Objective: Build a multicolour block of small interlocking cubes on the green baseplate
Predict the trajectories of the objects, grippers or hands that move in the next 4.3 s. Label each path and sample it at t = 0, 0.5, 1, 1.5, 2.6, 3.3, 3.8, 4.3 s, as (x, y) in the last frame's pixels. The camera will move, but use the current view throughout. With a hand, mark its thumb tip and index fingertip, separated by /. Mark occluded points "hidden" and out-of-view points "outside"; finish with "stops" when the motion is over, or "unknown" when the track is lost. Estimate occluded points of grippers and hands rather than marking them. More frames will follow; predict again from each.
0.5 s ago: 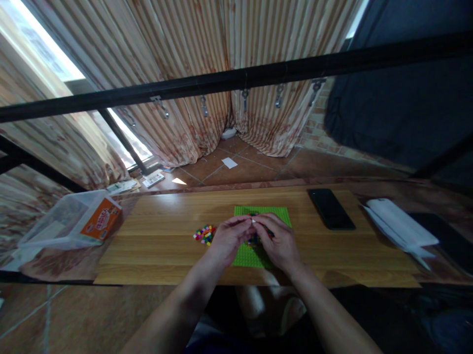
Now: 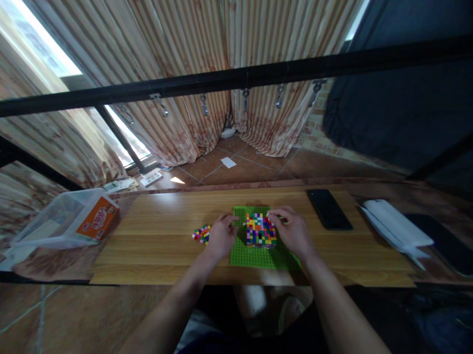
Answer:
small white cube: hidden hidden (237, 222) (246, 220) hidden (272, 212) (265, 216) (263, 216)
left hand: (234, 228)/(240, 221) (241, 225)/(245, 227) (237, 223)/(243, 222) (250, 223)/(249, 218) (254, 229)/(263, 219) (206, 241)/(212, 240) (210, 239)/(214, 238) (223, 236)/(227, 234)
right hand: (271, 215)/(266, 216) (265, 215)/(261, 217) (264, 215)/(260, 218) (259, 225)/(252, 221) (256, 234)/(249, 232) (272, 215)/(270, 215) (266, 216)/(265, 215) (265, 216)/(264, 217)

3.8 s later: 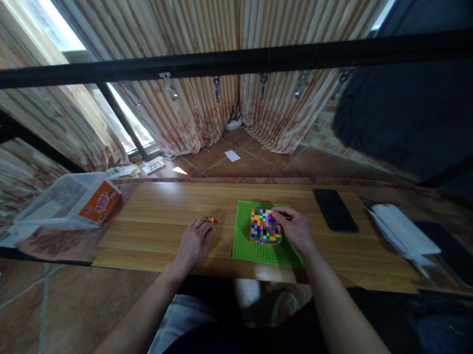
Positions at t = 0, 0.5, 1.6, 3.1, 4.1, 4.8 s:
small red cube: hidden hidden hidden (216, 220) (257, 222) (255, 223)
left hand: (213, 230)/(217, 230) (227, 228)/(231, 228) (243, 226)/(244, 221) (216, 221)/(219, 222) (258, 226)/(260, 223) (257, 223)/(259, 231)
right hand: (272, 212)/(271, 210) (271, 212)/(269, 212) (280, 214)/(276, 213) (273, 213)/(272, 212) (260, 225)/(256, 223) (259, 228)/(250, 225)

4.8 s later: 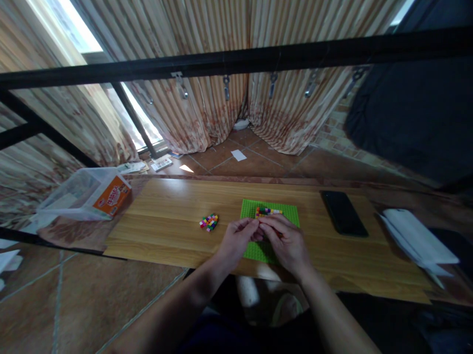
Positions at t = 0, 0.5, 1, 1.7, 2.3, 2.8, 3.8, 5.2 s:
small red cube: (259, 221) (264, 222) (288, 210) (282, 211) (283, 213) (284, 213) (284, 212) hidden
left hand: (261, 221)/(263, 229) (262, 220)/(265, 231) (248, 225)/(250, 227) (247, 228)/(250, 230) (228, 232)/(231, 231) (209, 232)/(217, 225) (233, 220)/(236, 218) (261, 213)/(263, 209)
right hand: (263, 226)/(255, 223) (267, 225)/(262, 220) (288, 211)/(286, 211) (280, 215)/(280, 212) stops

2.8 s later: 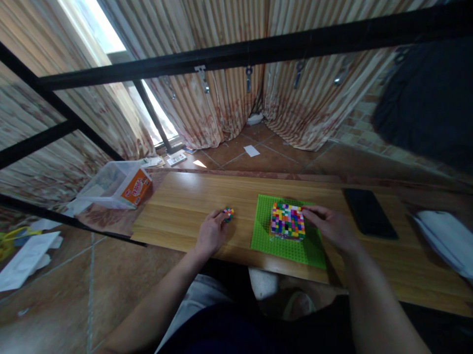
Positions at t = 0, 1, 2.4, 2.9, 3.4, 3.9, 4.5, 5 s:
left hand: (225, 224)/(232, 218) (250, 213)/(253, 212) (277, 207)/(279, 204) (277, 209)/(276, 203) unknown

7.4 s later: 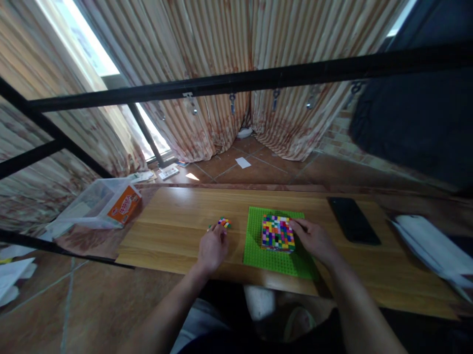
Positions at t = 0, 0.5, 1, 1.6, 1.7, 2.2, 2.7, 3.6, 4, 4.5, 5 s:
left hand: (223, 235)/(227, 235) (262, 222)/(266, 224) (270, 220)/(274, 219) (267, 221)/(271, 216) (269, 220)/(272, 214) (278, 221)/(278, 216) (273, 219)/(276, 217) (265, 228)/(267, 217) (266, 231)/(268, 217) (267, 232)/(272, 219) (268, 232)/(273, 221)
right hand: (290, 222)/(286, 225) (290, 220)/(284, 224) (290, 221)/(284, 223) (290, 221)/(285, 224) (290, 221)/(285, 224) (290, 221)/(285, 224) (290, 221)/(285, 224) (275, 224)/(272, 222) stops

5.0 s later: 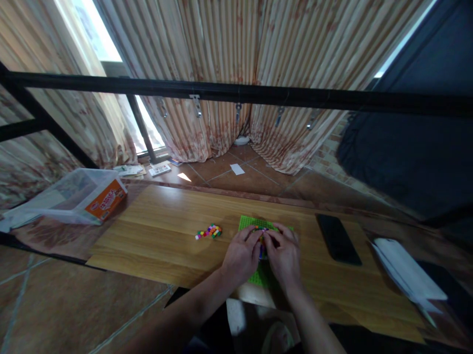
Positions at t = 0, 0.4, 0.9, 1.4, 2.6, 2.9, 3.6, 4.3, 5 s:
small yellow cube: hidden hidden hidden hidden (242, 240) (254, 245) (262, 239) (265, 231) (264, 230)
small pale pink cube: hidden hidden hidden hidden (239, 252) (248, 257) (238, 255) (231, 254) (232, 255)
left hand: (259, 244)/(264, 233) (258, 244)/(264, 231) (259, 247)/(263, 232) (220, 244)/(224, 227) (242, 247)/(240, 244) (252, 250)/(252, 251) (261, 241)/(260, 246) (239, 244)/(240, 247) (240, 245)/(242, 247)
right hand: (267, 234)/(264, 234) (265, 234)/(263, 234) (267, 236)/(263, 234) (277, 239)/(275, 235) (258, 249)/(249, 237) (259, 249)/(249, 244) (267, 243)/(260, 238) (268, 233)/(264, 231) (262, 231)/(263, 227)

